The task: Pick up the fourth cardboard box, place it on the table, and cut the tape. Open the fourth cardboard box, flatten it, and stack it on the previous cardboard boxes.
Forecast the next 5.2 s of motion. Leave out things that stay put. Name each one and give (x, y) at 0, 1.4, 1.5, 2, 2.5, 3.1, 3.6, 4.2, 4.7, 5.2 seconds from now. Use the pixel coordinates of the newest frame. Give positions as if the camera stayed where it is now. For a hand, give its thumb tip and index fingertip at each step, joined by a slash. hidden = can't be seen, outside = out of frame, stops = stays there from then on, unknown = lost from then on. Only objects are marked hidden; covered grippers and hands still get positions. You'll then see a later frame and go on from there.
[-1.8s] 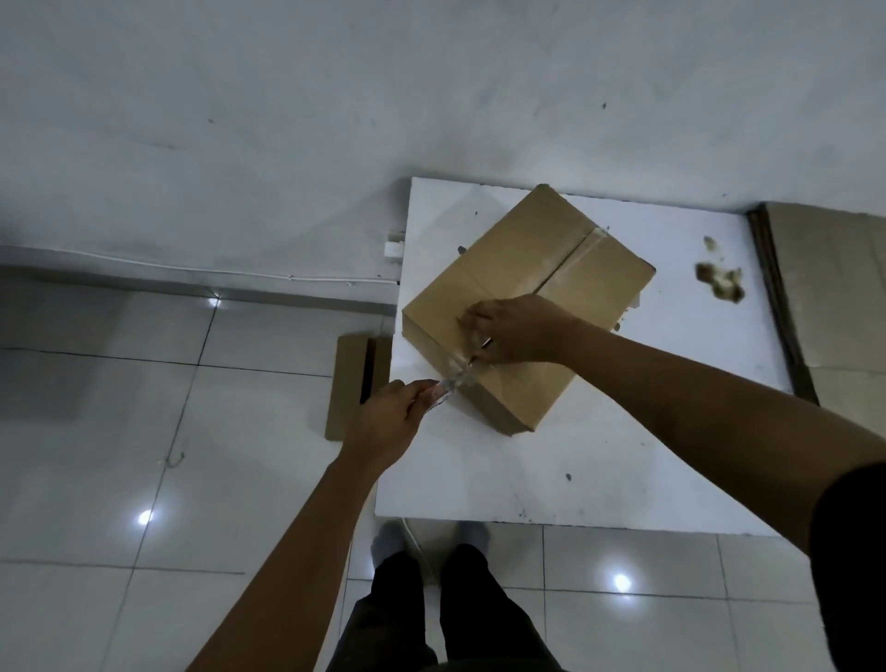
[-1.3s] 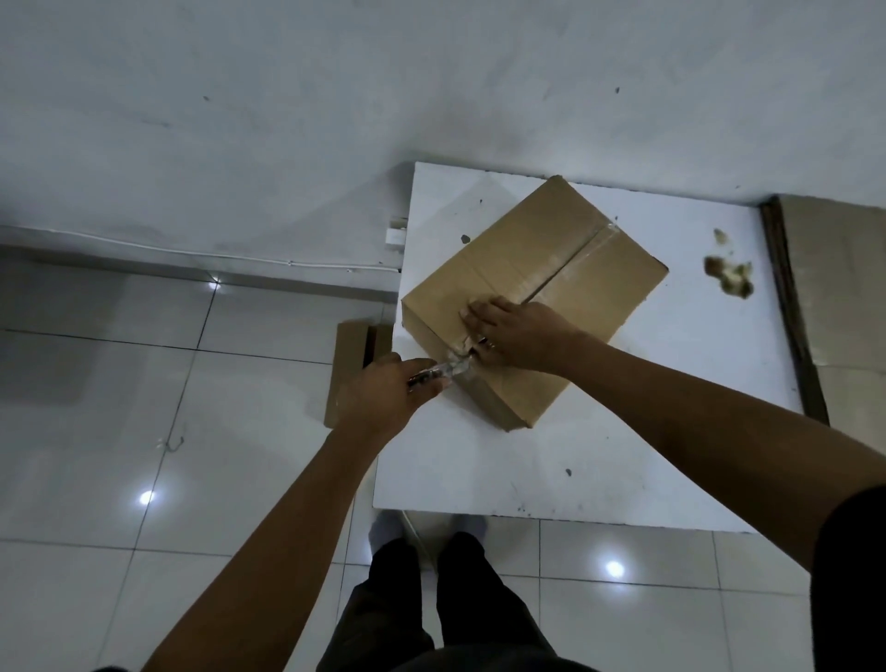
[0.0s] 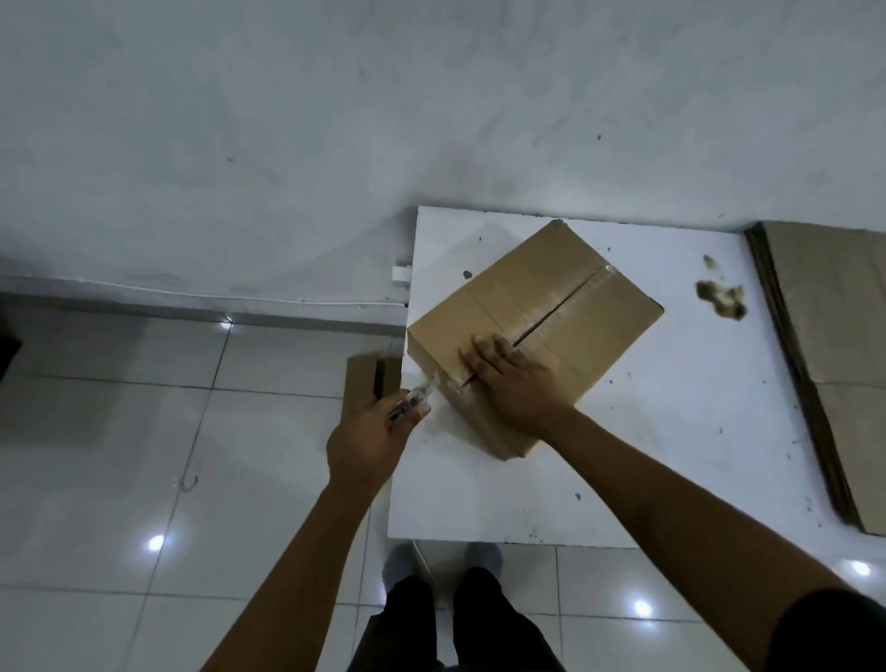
brown cardboard box: (534, 330) (614, 328) (616, 328) (616, 331) (635, 334) (635, 336) (629, 334) (671, 316) (653, 342) (741, 307)
utility knife with red slider: (411, 402) (541, 464) (587, 476) (787, 556) stops
left hand: (422, 401)/(414, 396) (477, 424)/(463, 424) (494, 389)/(479, 390) (608, 402)/(552, 341) (571, 339)/(553, 328) (597, 364)/(557, 321) (631, 406)/(558, 336) (625, 373)/(576, 352) (667, 395)/(669, 375) (679, 377)/(681, 391)
right hand: (479, 375)/(465, 345) (596, 430)/(586, 374) (592, 423)/(593, 371) (631, 392)/(652, 357) (633, 375)/(670, 344) (781, 395)/(788, 363) (698, 364)/(760, 351) (732, 323)/(802, 273) (776, 309)/(820, 273) (879, 242)/(880, 248)

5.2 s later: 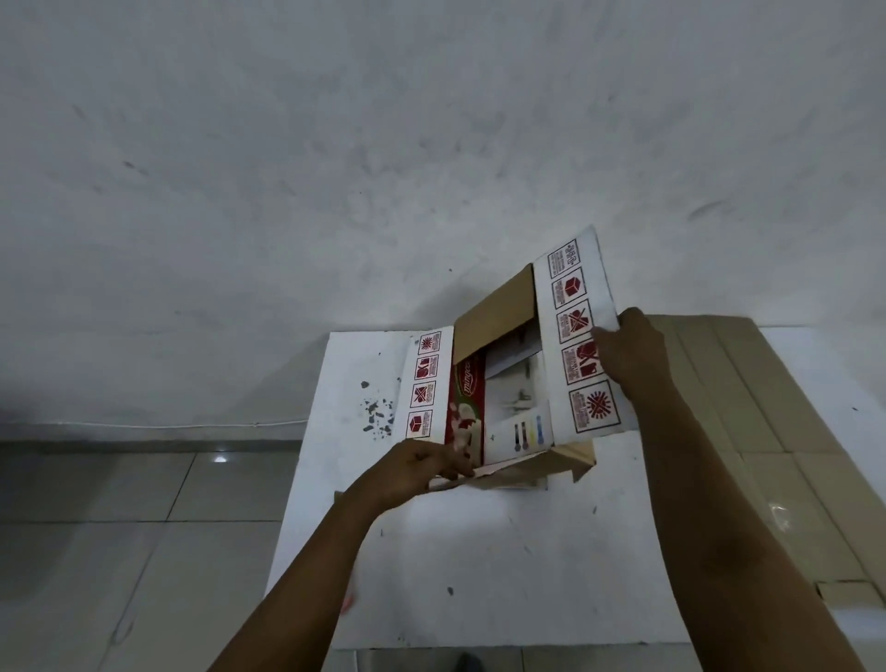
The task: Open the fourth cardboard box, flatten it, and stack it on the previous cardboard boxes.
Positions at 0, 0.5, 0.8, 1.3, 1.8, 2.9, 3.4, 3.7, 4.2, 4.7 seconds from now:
brown cardboard box: (509, 388) (494, 400) (494, 395) (470, 393) (449, 394) (469, 395) (482, 392) (492, 391) (486, 402) (476, 407)
left hand: (461, 450)/(471, 463) (534, 481)/(524, 441) (527, 462)/(517, 440) (471, 317)/(470, 323) (481, 292)/(426, 276) (456, 298)/(467, 262) (463, 288)/(476, 255) (472, 286)/(453, 235) (506, 289)/(475, 245) (471, 303)/(465, 267)
right hand: (599, 329)/(609, 333) (564, 343)/(578, 329) (513, 392)/(568, 322) (481, 397)/(534, 327) (449, 422)/(501, 357) (507, 335)/(510, 337) (539, 387)/(518, 420) (551, 367)/(557, 385) (525, 326)/(504, 311) (529, 382)/(513, 401)

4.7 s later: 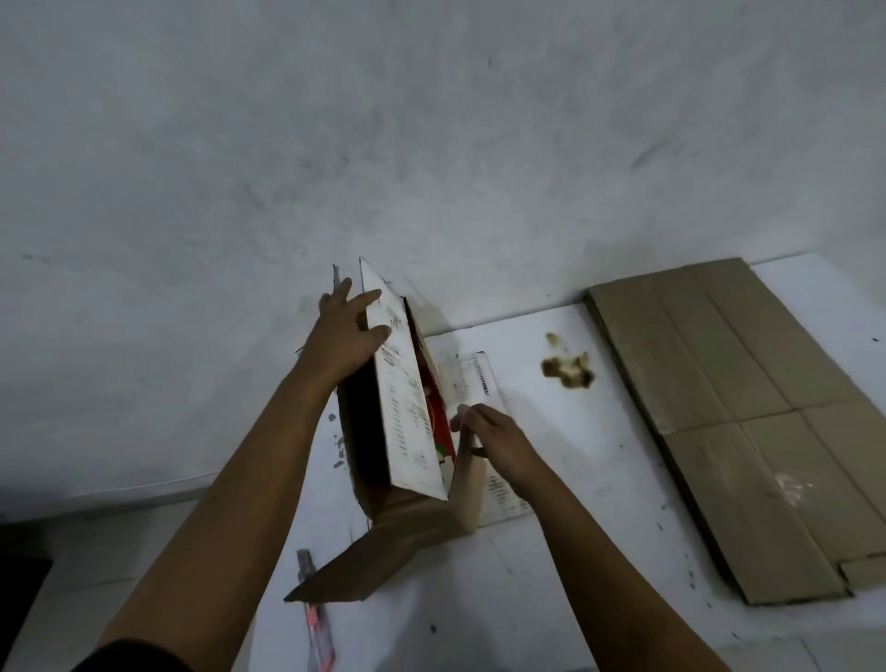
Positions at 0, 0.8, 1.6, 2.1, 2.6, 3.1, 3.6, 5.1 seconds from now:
brown cardboard box: (408, 443) (421, 440) (417, 420) (404, 433) (417, 469) (428, 458) (454, 464) (467, 485)
left hand: (385, 329)/(375, 289) (386, 327)/(373, 286) (392, 327)/(384, 286) (389, 305)/(394, 285) (316, 390)/(347, 324) (355, 376)/(354, 361) (388, 390)/(380, 375) (447, 492)/(426, 460)
right hand: (461, 405)/(451, 427) (438, 367)/(446, 350) (446, 275)/(463, 266) (379, 280)/(394, 297) (467, 347)/(485, 303) (473, 319)/(466, 299) (477, 329)/(472, 310) (454, 562)/(489, 485)

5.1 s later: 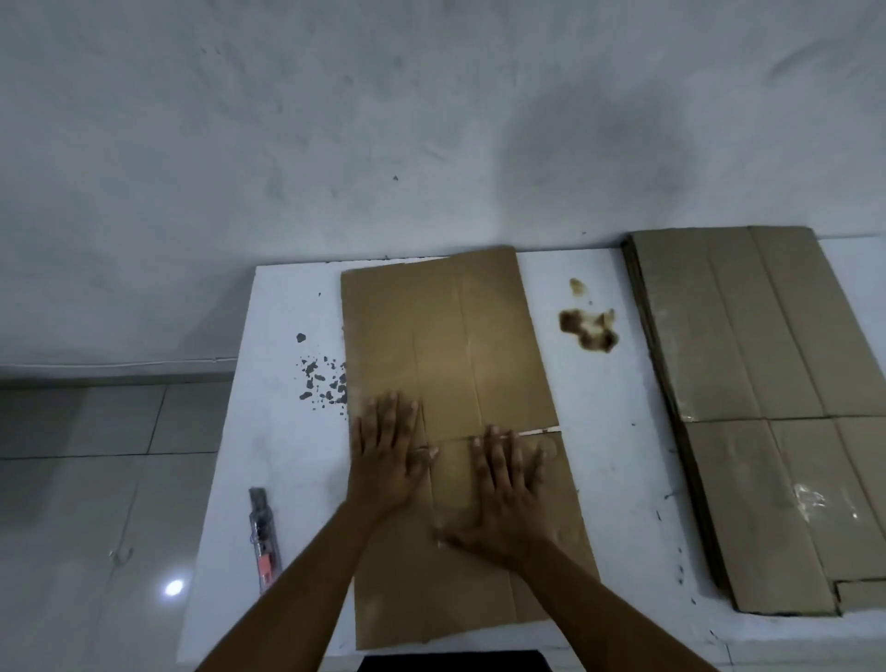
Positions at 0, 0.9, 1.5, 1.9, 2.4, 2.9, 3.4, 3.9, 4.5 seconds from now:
brown cardboard box: (457, 443) (458, 440) (460, 444) (518, 449) (725, 454) (816, 425) (797, 408) (792, 404) (810, 407)
left hand: (434, 449)/(411, 405) (386, 422)/(346, 409) (384, 423)/(350, 397) (426, 414)/(398, 394) (604, 405)/(580, 382) (716, 390)/(679, 375) (704, 380)/(679, 343) (737, 391)/(686, 355) (655, 396)/(616, 351)
right hand: (434, 529)/(481, 445) (479, 439)/(548, 387) (519, 395)/(562, 396) (599, 396)/(652, 398) (826, 412)/(872, 431) outside (863, 367)/outside (802, 372)/(838, 335) (759, 376)/(772, 344)

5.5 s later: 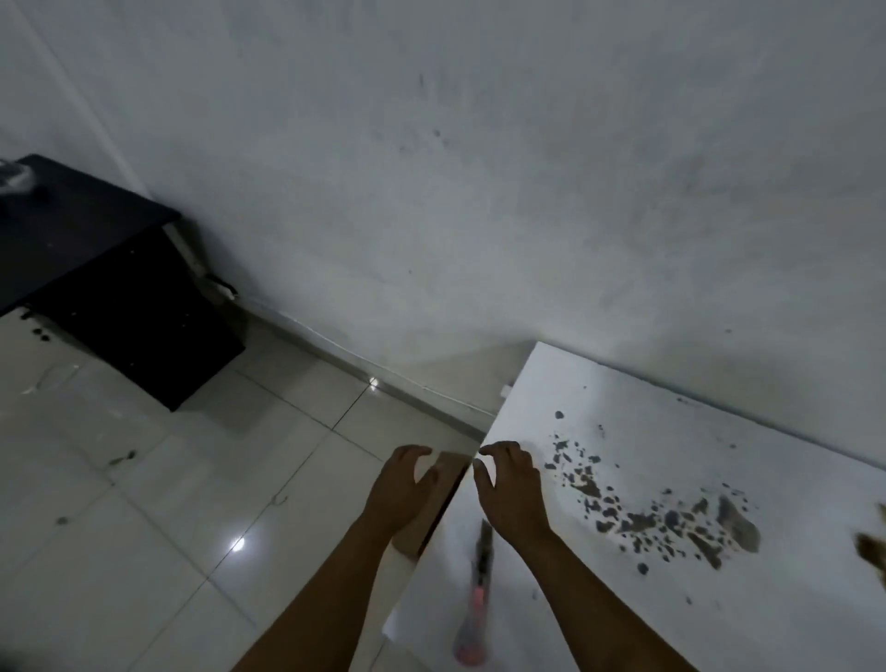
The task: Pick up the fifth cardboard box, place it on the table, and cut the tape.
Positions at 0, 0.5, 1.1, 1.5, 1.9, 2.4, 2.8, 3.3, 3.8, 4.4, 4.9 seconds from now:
brown cardboard box: (435, 499) (435, 499) (435, 499) (446, 508) (437, 506) (402, 466) (354, 443) (343, 451) (474, 483) (597, 502) (637, 489)
left hand: (438, 468)/(429, 452) (385, 446)/(383, 441) (410, 487)/(404, 481) (425, 510)/(414, 503) (416, 508)/(405, 504) (380, 468)/(370, 462) (322, 447)/(317, 433) (295, 440)/(308, 413) (434, 467)/(431, 425) (576, 495)/(532, 444) (659, 502)/(611, 438)
right hand: (479, 465)/(481, 460) (403, 458)/(410, 462) (442, 513)/(448, 522) (464, 513)/(479, 530) (453, 516)/(470, 528) (421, 467)/(447, 487) (378, 448)/(416, 462) (380, 472)/(430, 486) (491, 514)/(546, 516) (598, 521)/(626, 481) (691, 497)/(657, 497)

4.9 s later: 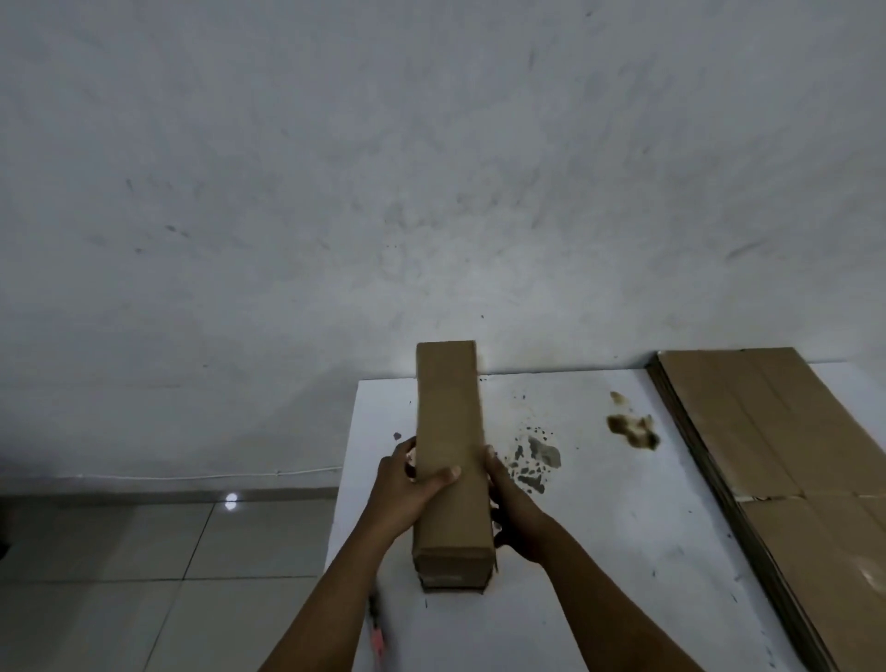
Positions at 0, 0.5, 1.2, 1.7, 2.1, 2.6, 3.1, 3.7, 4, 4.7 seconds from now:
brown cardboard box: (451, 464) (504, 464) (500, 477) (495, 475) (494, 477) (499, 480) (500, 479) (499, 478) stops
utility knife with red slider: (375, 628) (375, 628) (375, 628) (381, 645) (374, 626) (444, 466) (470, 411) (486, 399) (488, 397) (488, 438)
left hand: (462, 465)/(422, 435) (482, 484)/(472, 460) (474, 522)/(451, 480) (399, 590)/(362, 581) (397, 621)/(364, 606) (459, 450)/(438, 446) (478, 409)/(475, 408) (489, 400)/(485, 405) (490, 397)/(485, 401) (493, 435)/(483, 438)
right hand: (482, 450)/(475, 463) (559, 458)/(538, 471) (530, 484)/(557, 490) (525, 492)/(528, 459) (525, 491)/(527, 460) (521, 456)/(537, 444) (499, 415)/(513, 383) (499, 414)/(514, 388) (499, 414)/(513, 387) (505, 417)/(514, 390)

